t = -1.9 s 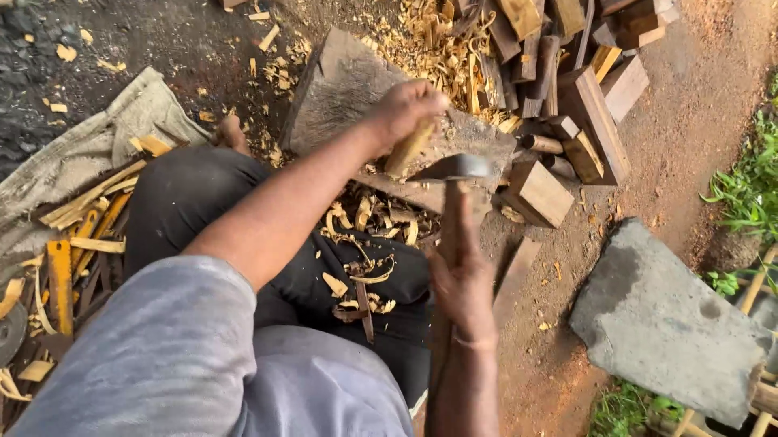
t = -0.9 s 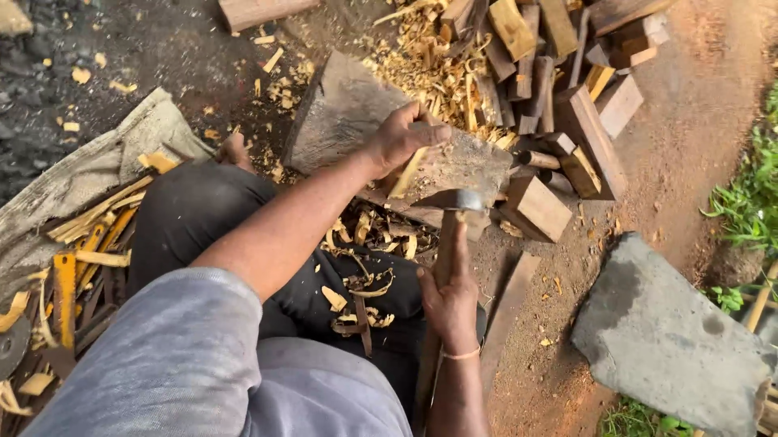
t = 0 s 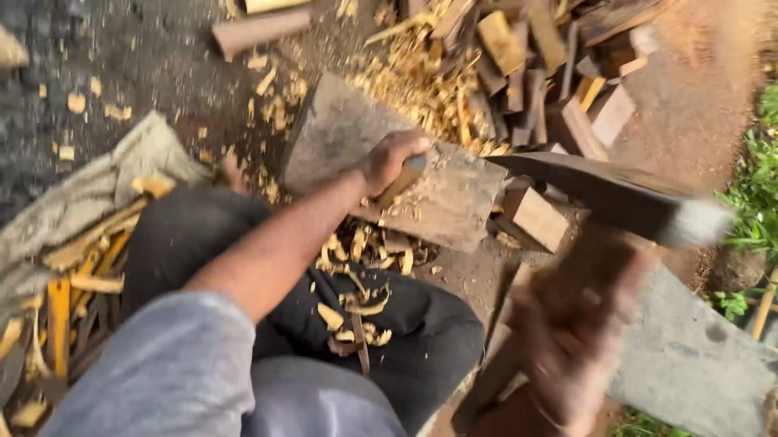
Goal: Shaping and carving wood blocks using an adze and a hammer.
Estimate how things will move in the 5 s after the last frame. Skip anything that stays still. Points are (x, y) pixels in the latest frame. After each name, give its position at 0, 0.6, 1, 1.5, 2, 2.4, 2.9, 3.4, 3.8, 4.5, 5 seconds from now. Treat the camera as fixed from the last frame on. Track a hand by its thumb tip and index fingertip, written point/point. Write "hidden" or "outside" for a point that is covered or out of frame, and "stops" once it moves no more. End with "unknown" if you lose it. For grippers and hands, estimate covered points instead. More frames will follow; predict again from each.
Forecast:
adze with wooden handle: (602, 261) (635, 256) (661, 259) (608, 249) (573, 244) (498, 222) (487, 220) (450, 221) (674, 292) (433, 228) (449, 228)
right hand: (519, 293)/(622, 261) (520, 291)/(630, 247) (548, 299)/(681, 273) (521, 289)/(614, 239) (507, 291)/(603, 255) (471, 273)/(512, 232) (455, 269)/(488, 233) (425, 262)/(468, 207) (546, 304)/(570, 302) (440, 280)/(468, 229) (439, 279)/(457, 242)

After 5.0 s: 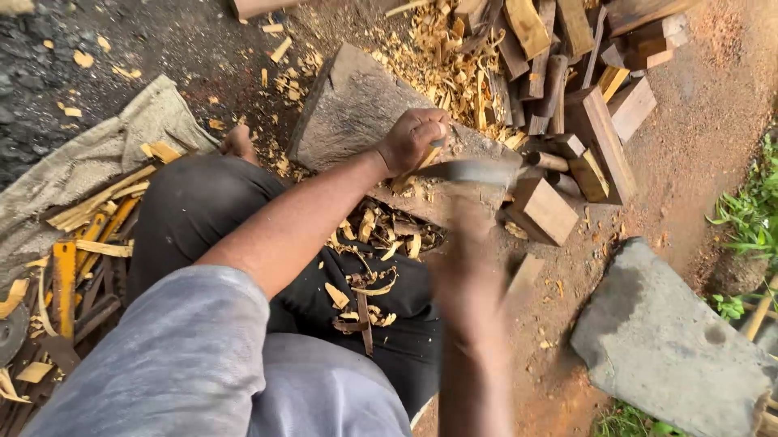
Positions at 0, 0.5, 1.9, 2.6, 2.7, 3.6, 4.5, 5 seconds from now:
adze with wooden handle: (468, 216) (479, 223) (451, 215) (486, 237) (517, 254) (480, 238) (492, 239) (445, 238)
short yellowish wooden peg: (417, 164) (416, 164) (417, 161) (412, 163) (419, 171) (389, 187) (409, 163) (404, 165)
left hand: (441, 126)/(438, 140) (439, 121)/(435, 135) (443, 123)/(437, 130) (443, 118)/(436, 132) (444, 127)/(437, 135) (420, 148)/(407, 169) (437, 128)/(430, 140) (421, 122)/(413, 133)
right hand: (455, 268)/(476, 230) (446, 265)/(474, 217) (439, 272)/(483, 217) (451, 283)/(511, 227) (469, 297)/(539, 241) (447, 271)/(501, 229) (459, 280)/(513, 230) (423, 275)/(463, 220)

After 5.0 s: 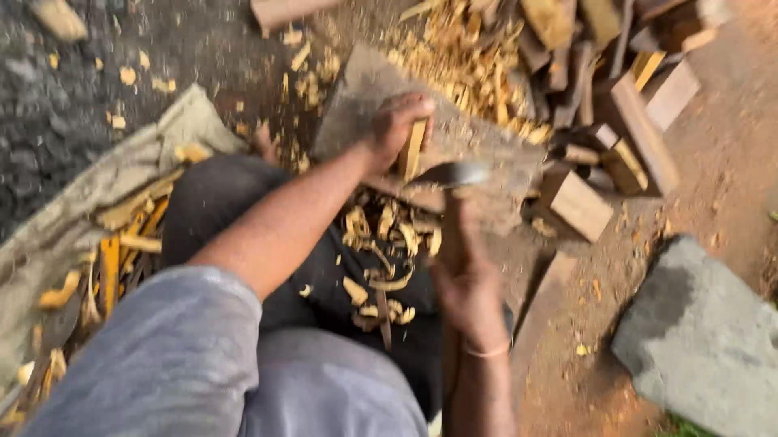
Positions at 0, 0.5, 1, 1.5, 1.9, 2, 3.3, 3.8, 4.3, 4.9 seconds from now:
adze with wooden handle: (453, 215) (449, 213) (465, 213) (474, 216) (471, 221) (465, 221) (566, 221) (568, 221) (568, 223) (449, 199)
short yellowish wooden peg: (412, 148) (403, 143) (457, 104) (403, 178) (441, 117) (422, 127) (413, 162) stops
left hand: (427, 101)/(420, 114) (421, 90)/(421, 107) (438, 108)/(432, 93) (394, 164)/(391, 146) (441, 142)/(456, 132) (433, 116)/(450, 124) (442, 127)/(435, 140) (439, 129)/(432, 139) (445, 129)/(431, 141) (440, 123)/(433, 139)
right hand: (432, 256)/(470, 194) (430, 256)/(462, 195) (442, 256)/(483, 198) (447, 257)/(489, 204) (444, 254)/(487, 206) (436, 256)/(484, 207) (492, 268)/(573, 213) (494, 264)/(565, 204) (500, 266)/(549, 216) (450, 250)/(482, 184)

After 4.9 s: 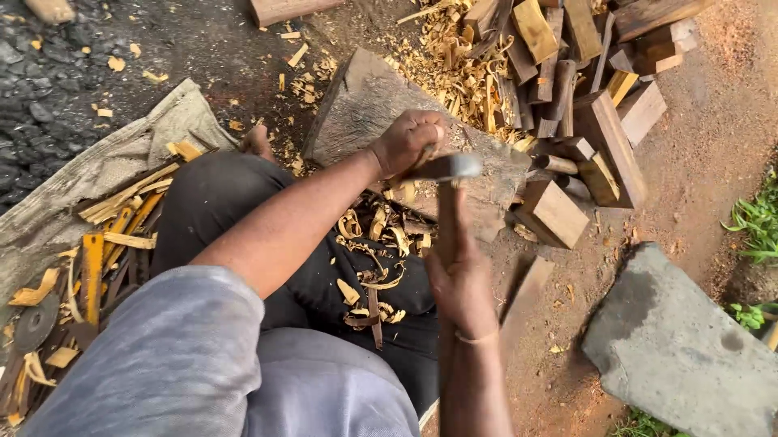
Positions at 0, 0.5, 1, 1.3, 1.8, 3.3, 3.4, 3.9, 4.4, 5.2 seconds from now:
adze with wooden handle: (450, 206) (449, 211) (448, 213) (538, 233) (519, 234) (514, 225) (450, 214) (436, 216) (434, 219) (555, 246)
left hand: (440, 132)/(432, 147) (437, 126)/(430, 146) (441, 133)/(436, 145) (440, 127)/(434, 143) (437, 121)/(438, 129) (447, 134)/(435, 146) (449, 127)/(443, 142) (443, 128)/(437, 141) (447, 126)/(437, 141) (448, 138)/(432, 148)
right hand: (448, 256)/(483, 194) (442, 259)/(480, 197) (442, 258)/(473, 207) (478, 267)/(547, 214) (436, 252)/(476, 191) (472, 267)/(522, 218) (445, 259)/(476, 201) (425, 263)/(454, 203) (422, 263)/(456, 202) (494, 279)/(585, 228)

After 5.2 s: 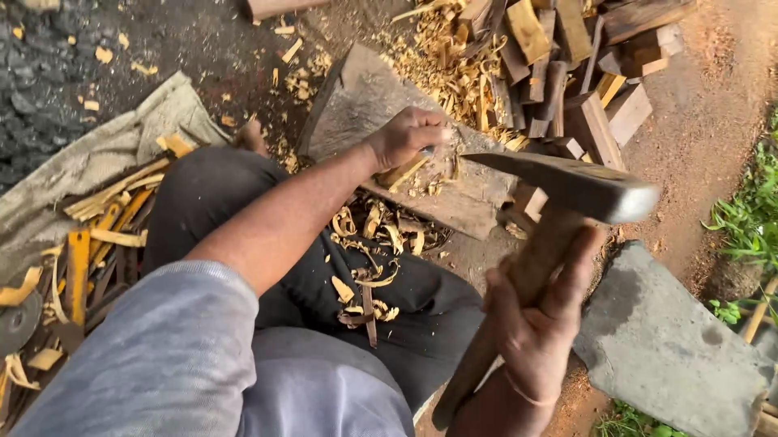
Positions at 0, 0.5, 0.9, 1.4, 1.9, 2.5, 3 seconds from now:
adze with wooden handle: (551, 240) (569, 238) (556, 236) (544, 236) (512, 227) (428, 209) (435, 209)
short yellowish wooden peg: (405, 168) (404, 167) (405, 166) (405, 165) (403, 165) (410, 141) (413, 157)
left hand: (443, 135)/(427, 145) (442, 134)/(423, 144) (446, 131)/(435, 142) (442, 129)/(427, 140) (442, 124)/(430, 136) (436, 105)/(435, 118) (442, 122)/(435, 136)
right hand: (490, 273)/(580, 222) (489, 266)/(565, 218) (489, 270)/(570, 214) (479, 270)/(564, 213) (462, 264)/(528, 204) (407, 251)/(443, 195) (443, 207)/(448, 178)

